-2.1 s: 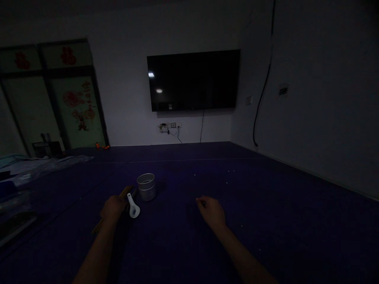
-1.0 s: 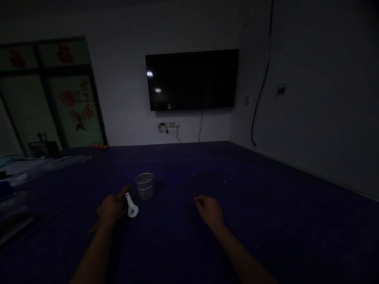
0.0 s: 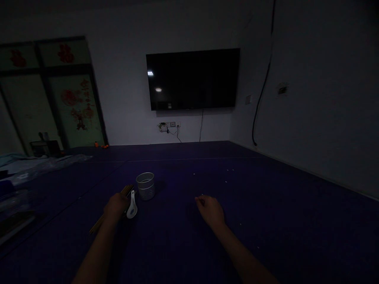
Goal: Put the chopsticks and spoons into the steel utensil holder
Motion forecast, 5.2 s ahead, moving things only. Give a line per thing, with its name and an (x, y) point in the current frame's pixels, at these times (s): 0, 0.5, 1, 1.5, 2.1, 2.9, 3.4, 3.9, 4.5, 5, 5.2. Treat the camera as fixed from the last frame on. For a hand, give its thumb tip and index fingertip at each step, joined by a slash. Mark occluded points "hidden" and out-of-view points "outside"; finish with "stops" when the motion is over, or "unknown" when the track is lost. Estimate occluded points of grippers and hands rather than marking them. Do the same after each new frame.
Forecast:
left hand: (127, 200)/(127, 204) (131, 198)/(129, 201) (136, 200)/(135, 203) (121, 198)/(118, 206) (123, 194)/(121, 206) (119, 200)/(118, 206) (121, 199)/(118, 207) (121, 198)/(119, 205) (121, 203)/(118, 204) (120, 205)/(119, 204) (119, 206)/(117, 204)

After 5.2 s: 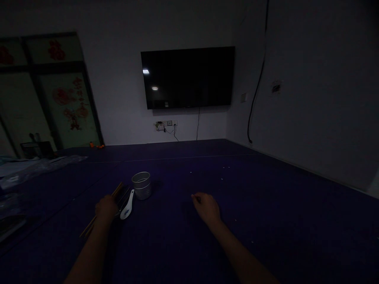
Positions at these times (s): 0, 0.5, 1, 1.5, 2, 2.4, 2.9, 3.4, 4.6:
bundle of wooden chopsticks: (104, 207) (104, 184) (179, 201) (180, 210) (182, 210) (184, 211) (184, 212) stops
left hand: (115, 207)/(113, 204) (108, 184)/(109, 178) (187, 193)/(185, 194) (186, 202)/(186, 203) (188, 202)/(189, 205) (187, 204)/(190, 202) (186, 207)/(192, 206) (183, 209)/(187, 213) (180, 207)/(181, 209)
right hand: (193, 196)/(192, 201) (193, 194)/(192, 197) (186, 192)/(182, 189) (181, 201)/(177, 202) (184, 205)/(179, 202) (185, 205)/(180, 204) (187, 207)/(181, 206) stops

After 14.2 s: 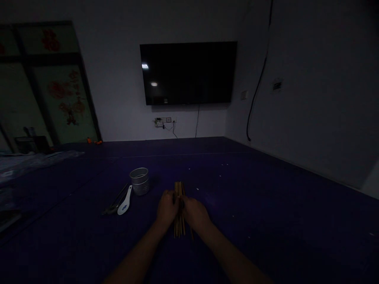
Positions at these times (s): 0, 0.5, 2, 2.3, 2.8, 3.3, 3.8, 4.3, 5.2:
left hand: (177, 196)/(178, 197) (178, 193)/(179, 203) (173, 199)/(173, 200) (175, 199)/(173, 200) (175, 198)/(173, 200) stops
right hand: (185, 206)/(180, 201) (180, 204)/(176, 186) (183, 206)/(179, 208) stops

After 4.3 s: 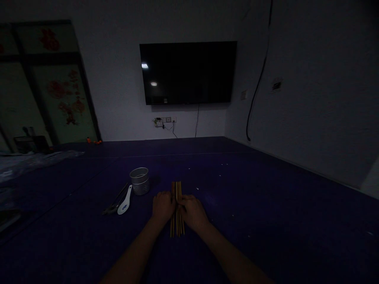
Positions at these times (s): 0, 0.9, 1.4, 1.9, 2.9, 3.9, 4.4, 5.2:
left hand: (173, 197)/(171, 200) (173, 198)/(170, 201) (176, 201)/(175, 202) (179, 203)/(176, 206) (177, 197)/(174, 201) (177, 197)/(175, 202) (181, 202)/(178, 205) (179, 199)/(173, 201)
right hand: (181, 207)/(176, 207) (180, 206)/(176, 207) (182, 207)/(176, 206) (185, 206)/(178, 207) (186, 206)/(179, 207) (186, 205)/(177, 199) (188, 205)/(180, 202) (186, 207)/(176, 202)

